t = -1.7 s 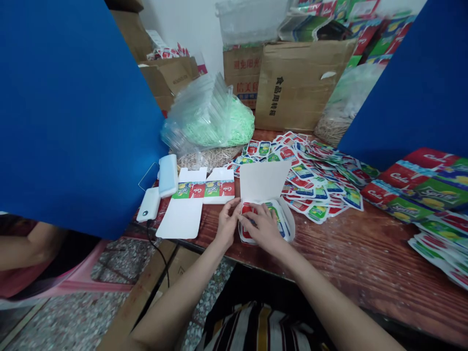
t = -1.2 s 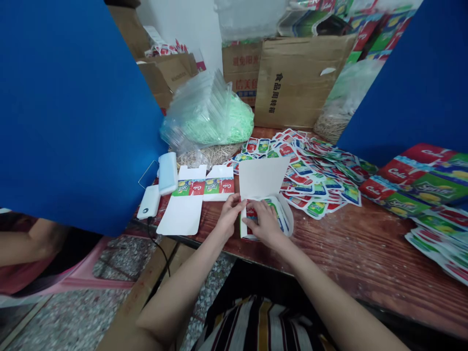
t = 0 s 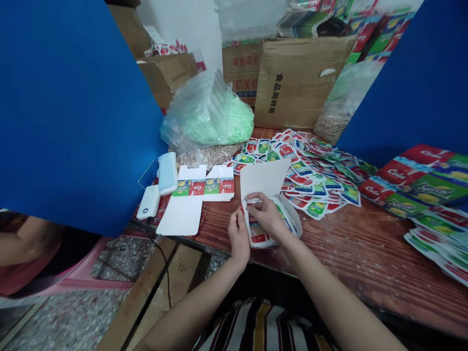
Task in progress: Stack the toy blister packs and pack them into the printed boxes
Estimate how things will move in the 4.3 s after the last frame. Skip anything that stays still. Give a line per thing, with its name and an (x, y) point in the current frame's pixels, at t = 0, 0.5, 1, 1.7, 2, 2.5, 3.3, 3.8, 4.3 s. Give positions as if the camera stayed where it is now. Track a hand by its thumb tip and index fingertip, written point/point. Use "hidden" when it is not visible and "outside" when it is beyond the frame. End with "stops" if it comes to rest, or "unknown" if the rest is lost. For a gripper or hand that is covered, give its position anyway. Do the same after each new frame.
printed Cola/Sprite box: (268, 214) (268, 215) (273, 218) (275, 221) (273, 220) (272, 219) (278, 228) (274, 230) (270, 229)
left hand: (241, 213)/(244, 210) (245, 206)/(240, 205) (257, 211)/(250, 202) (294, 215)/(299, 222) (289, 220)/(291, 222) (249, 207)/(245, 200) (255, 214)/(261, 210) (245, 228)/(261, 229) (260, 258)/(265, 236)
right hand: (248, 209)/(249, 201) (254, 209)/(248, 197) (292, 225)/(293, 205) (306, 246)/(302, 225) (293, 249)/(289, 229) (299, 248)/(289, 232) (293, 221)/(291, 215) (289, 274)/(280, 226) (284, 258)/(276, 230)

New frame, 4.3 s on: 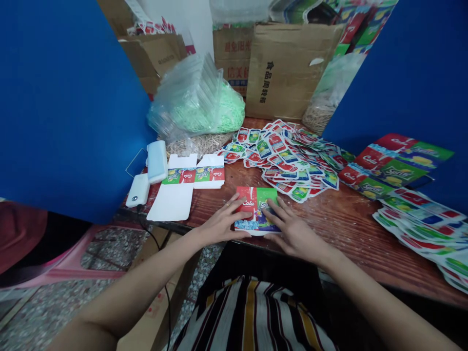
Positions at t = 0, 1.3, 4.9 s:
printed Cola/Sprite box: (188, 177) (188, 177) (269, 236)
left hand: (247, 235)/(252, 216) (245, 228)/(251, 225) (254, 208)/(245, 211)
right hand: (268, 235)/(262, 210) (274, 208)/(273, 198) unknown

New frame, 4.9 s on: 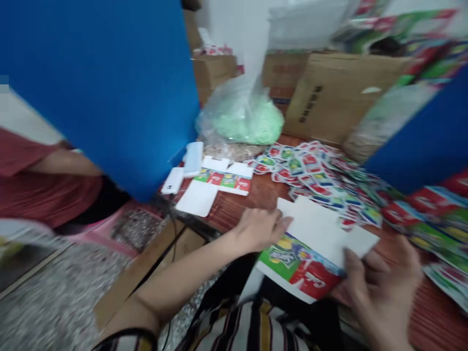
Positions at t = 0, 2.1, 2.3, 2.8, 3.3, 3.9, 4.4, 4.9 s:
printed Cola/Sprite box: (307, 253) (322, 260) (323, 260) (325, 262) (324, 263) (324, 264) (297, 234) (230, 167)
loose pile of toy blister packs: hidden hidden hidden hidden hidden hidden (375, 211) (340, 202)
left hand: (293, 220)/(279, 222) (321, 254)/(322, 245) (316, 247)/(317, 246) (315, 246)/(314, 237) stops

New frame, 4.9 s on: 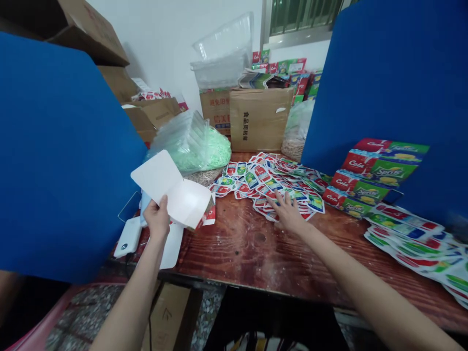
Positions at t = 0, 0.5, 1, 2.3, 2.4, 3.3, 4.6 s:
stack of toy blister packs: hidden hidden hidden (247, 248) (238, 246) (232, 243) (221, 245)
loose pile of toy blister packs: (285, 205) (289, 207) (283, 227) (286, 229) (285, 230) (282, 231) (287, 227)
left hand: (166, 197)/(166, 197) (175, 207)/(158, 199) (279, 267)/(279, 244) (242, 242)/(240, 237) (233, 242)/(230, 239) (227, 241)/(225, 240) (217, 245)/(212, 240)
right hand: (274, 220)/(266, 198) (285, 210)/(269, 202) (302, 267)/(291, 260) (271, 221)/(279, 212) (270, 222)/(275, 215) (271, 243)/(278, 227) (249, 211)/(244, 199)

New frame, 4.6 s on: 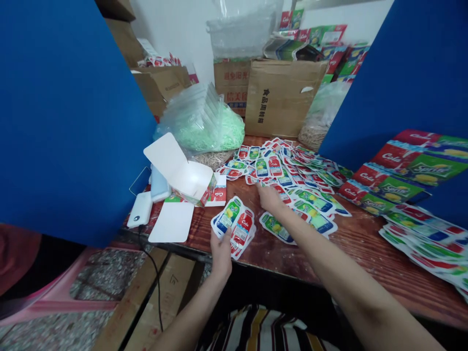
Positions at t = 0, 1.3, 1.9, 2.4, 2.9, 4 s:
small bunch of toy blister packs: hidden hidden (303, 223) (306, 209) (373, 192) (341, 205)
left hand: (231, 226)/(225, 221) (236, 224)/(231, 217) stops
right hand: (263, 197)/(258, 184) (319, 209)/(321, 208) (307, 223)/(323, 210) (310, 205)/(317, 201) (373, 184)/(377, 186) (342, 203)/(350, 192)

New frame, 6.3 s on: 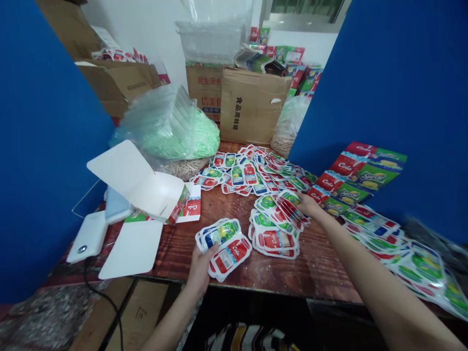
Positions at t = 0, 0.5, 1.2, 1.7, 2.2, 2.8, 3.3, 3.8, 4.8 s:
stack of toy blister packs: (224, 248) (223, 248) (223, 250) (232, 261) (220, 250) (228, 235) (229, 241) (229, 227) (206, 233)
small bunch of toy blister packs: (292, 208) (292, 207) (254, 210) (219, 244) (230, 223) hidden hidden hidden hidden
left hand: (220, 242)/(214, 234) (217, 243)/(214, 234) (218, 243)/(218, 235) (219, 251)/(219, 237) (215, 240)/(215, 234) (222, 253)/(216, 231) (243, 275)/(237, 240) (222, 251)/(223, 229) (202, 234)/(197, 226)
right hand: (290, 205)/(291, 197) (290, 203)/(297, 192) (257, 216)/(260, 205) (227, 257)/(219, 244) (231, 223)/(235, 208) (228, 224)/(233, 215) (230, 232)/(238, 216) (227, 244)/(228, 211) (258, 210)/(270, 195)

